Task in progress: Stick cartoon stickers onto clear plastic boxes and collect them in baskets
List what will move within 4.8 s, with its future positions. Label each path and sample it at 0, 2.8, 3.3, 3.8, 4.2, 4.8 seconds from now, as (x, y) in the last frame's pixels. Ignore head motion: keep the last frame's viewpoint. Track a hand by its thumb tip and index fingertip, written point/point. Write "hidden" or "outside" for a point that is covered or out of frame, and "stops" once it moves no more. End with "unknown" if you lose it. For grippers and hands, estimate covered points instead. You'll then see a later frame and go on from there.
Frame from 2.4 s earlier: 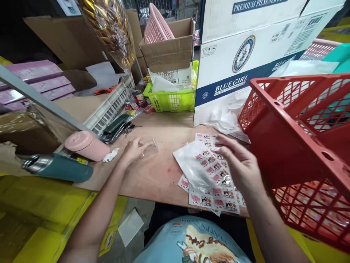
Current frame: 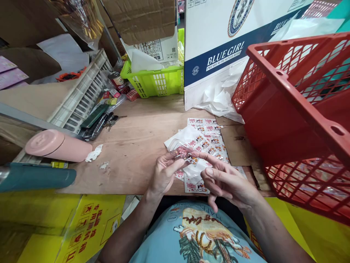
clear plastic box: (183, 156) (167, 132) stops
yellow cardboard carton: (63, 228) (63, 228) (43, 235) (43, 250) outside outside
small cartoon sticker: (186, 156) (155, 141) stops
left hand: (186, 160)/(186, 153) outside outside outside outside outside

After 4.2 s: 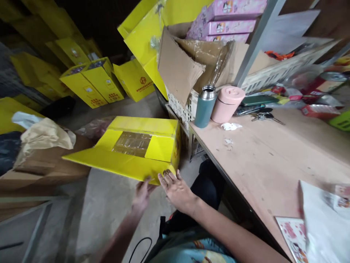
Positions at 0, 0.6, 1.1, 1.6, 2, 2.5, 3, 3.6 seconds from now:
yellow cardboard carton: (137, 148) (130, 162) (139, 182) (136, 181) (143, 173) (144, 167) (147, 166) (147, 169)
left hand: (152, 177)/(153, 177) (132, 186)/(138, 183) (162, 218)/(166, 200) (171, 203)/(176, 191) (178, 143)/(182, 137) (177, 141)/(180, 140) (180, 145)/(182, 142) (183, 145)/(184, 142)
right hand: (167, 189)/(161, 176) (172, 183)/(170, 174) (196, 205)/(197, 195) (186, 185)/(186, 179) (185, 167)/(184, 161) (178, 158)/(184, 147) (178, 156)/(179, 152) (181, 154)/(183, 150)

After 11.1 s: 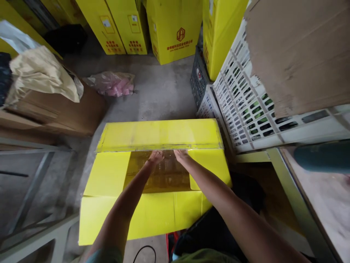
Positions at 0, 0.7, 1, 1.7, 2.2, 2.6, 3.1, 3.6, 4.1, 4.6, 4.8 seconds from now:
stack of clear plastic boxes: (167, 161) (207, 201) outside outside stops
right hand: (167, 153)/(167, 149) (221, 189)/(186, 167) outside unknown

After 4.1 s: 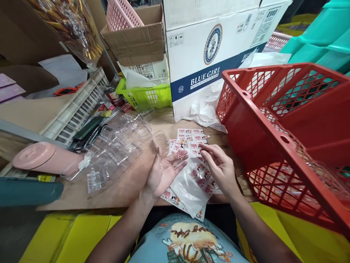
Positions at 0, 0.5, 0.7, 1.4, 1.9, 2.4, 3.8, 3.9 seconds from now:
clear plastic box: hidden hidden hidden (130, 131) (143, 132) (164, 142) (177, 154) (177, 153)
small cartoon sticker: (194, 148) (189, 148) (188, 149) (187, 159) (182, 136) (196, 142) (181, 156) (182, 156)
left hand: (159, 146)/(183, 154) (156, 153)/(183, 153) (153, 153)/(182, 155) (173, 183)/(185, 162) (147, 134)/(146, 133) (166, 142)/(168, 136) (180, 162)/(180, 156) (180, 162)/(180, 156)
right hand: (203, 152)/(198, 146) (197, 154)/(195, 149) (199, 151)/(196, 147) (196, 164)/(192, 159) (196, 147)/(193, 141) (219, 161)/(203, 153) (201, 173)/(190, 164) (200, 173)/(190, 164)

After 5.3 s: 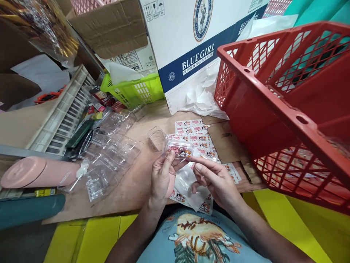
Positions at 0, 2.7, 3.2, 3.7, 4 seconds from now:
partly used cartoon sticker sheet: (190, 186) (188, 175) (173, 155) (176, 155) (178, 159)
left hand: (174, 153)/(176, 152) (190, 167)/(186, 147) (179, 157)/(174, 145) (182, 155)/(175, 145) (182, 157)/(176, 148)
right hand: (197, 167)/(189, 158) (192, 162)/(199, 158) (197, 152)/(199, 144) (196, 153)/(194, 154) (198, 150)/(198, 156)

